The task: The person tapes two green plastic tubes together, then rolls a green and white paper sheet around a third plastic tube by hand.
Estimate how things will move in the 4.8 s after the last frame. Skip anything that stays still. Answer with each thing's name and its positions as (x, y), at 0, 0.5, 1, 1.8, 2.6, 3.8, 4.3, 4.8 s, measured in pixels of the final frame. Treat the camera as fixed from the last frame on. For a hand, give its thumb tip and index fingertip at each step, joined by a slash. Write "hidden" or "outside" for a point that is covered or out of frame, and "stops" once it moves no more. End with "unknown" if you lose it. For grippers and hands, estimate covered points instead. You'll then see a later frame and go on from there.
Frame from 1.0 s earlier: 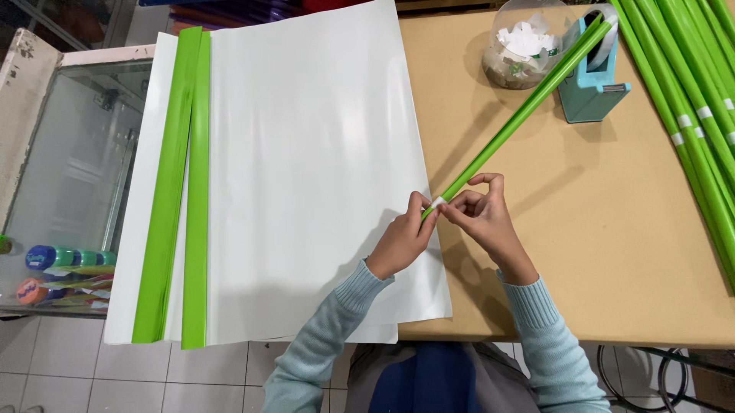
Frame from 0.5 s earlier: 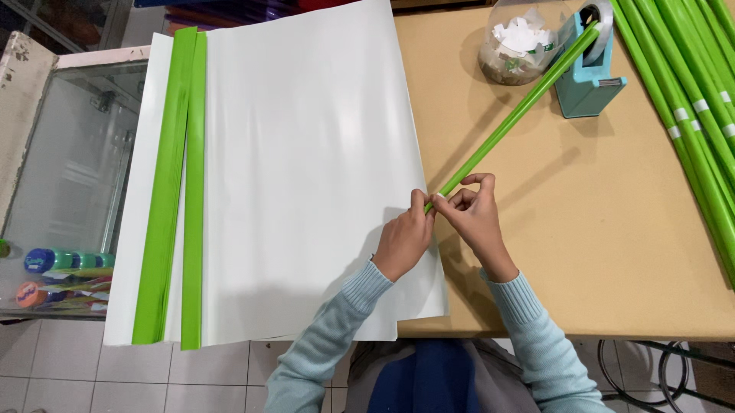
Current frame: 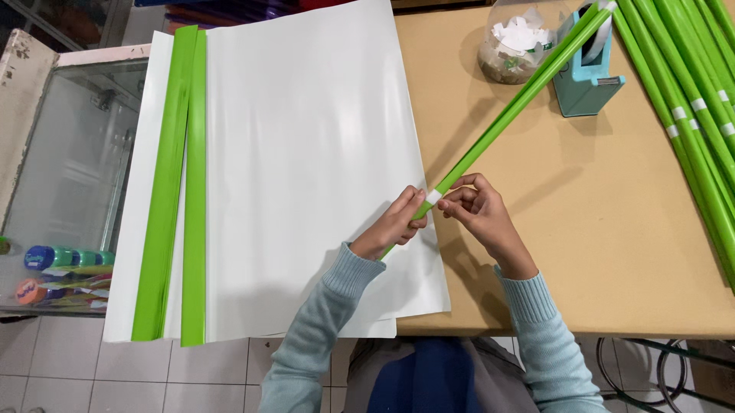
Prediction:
green rolled tube with white tape: (457, 173) (458, 177) (462, 180) (474, 175) (559, 116) (727, 66) (727, 66) hidden
left hand: (422, 190)/(424, 204) (427, 202)/(438, 213) (435, 198)/(445, 213) (433, 214)/(448, 230) (456, 288)/(461, 288) (426, 298)/(426, 284) (417, 281)/(404, 273) (415, 286)/(424, 287)
right hand: (441, 206)/(451, 185) (436, 209)/(436, 197) (444, 207)/(443, 196) (462, 184)/(462, 179) (488, 215)/(480, 200) (574, 187)/(565, 183) (447, 245)/(445, 236) (414, 251)/(420, 227)

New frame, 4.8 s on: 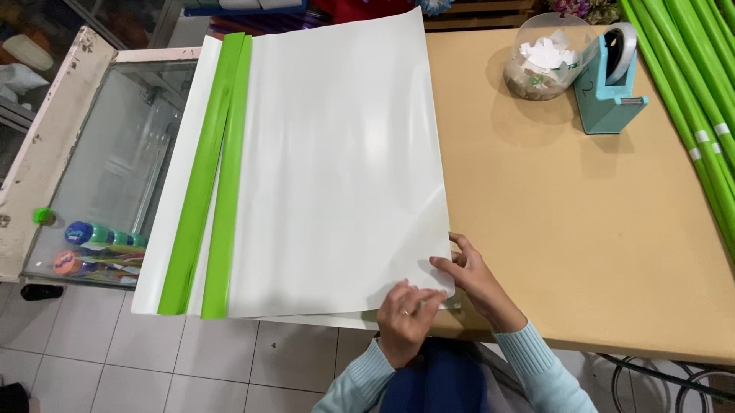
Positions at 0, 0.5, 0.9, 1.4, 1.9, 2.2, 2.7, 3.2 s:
white paper sheet with green folded edge: (333, 172) (345, 167) (334, 164) (338, 161) (355, 160) (388, 172) (413, 168) (414, 158)
left hand: (433, 290)/(441, 291) (415, 294)/(408, 279) (384, 284)/(376, 271) (348, 280)/(337, 267) (303, 270)/(288, 259) (275, 250)/(246, 235) (374, 242)/(370, 222) (436, 216)/(433, 183)
right hand: (433, 258)/(439, 236) (462, 237)/(460, 206) (459, 225)/(453, 223) (437, 233)/(446, 224) (492, 216)/(499, 213) (544, 199)/(554, 199) (575, 166)/(574, 153) (569, 150)/(560, 144)

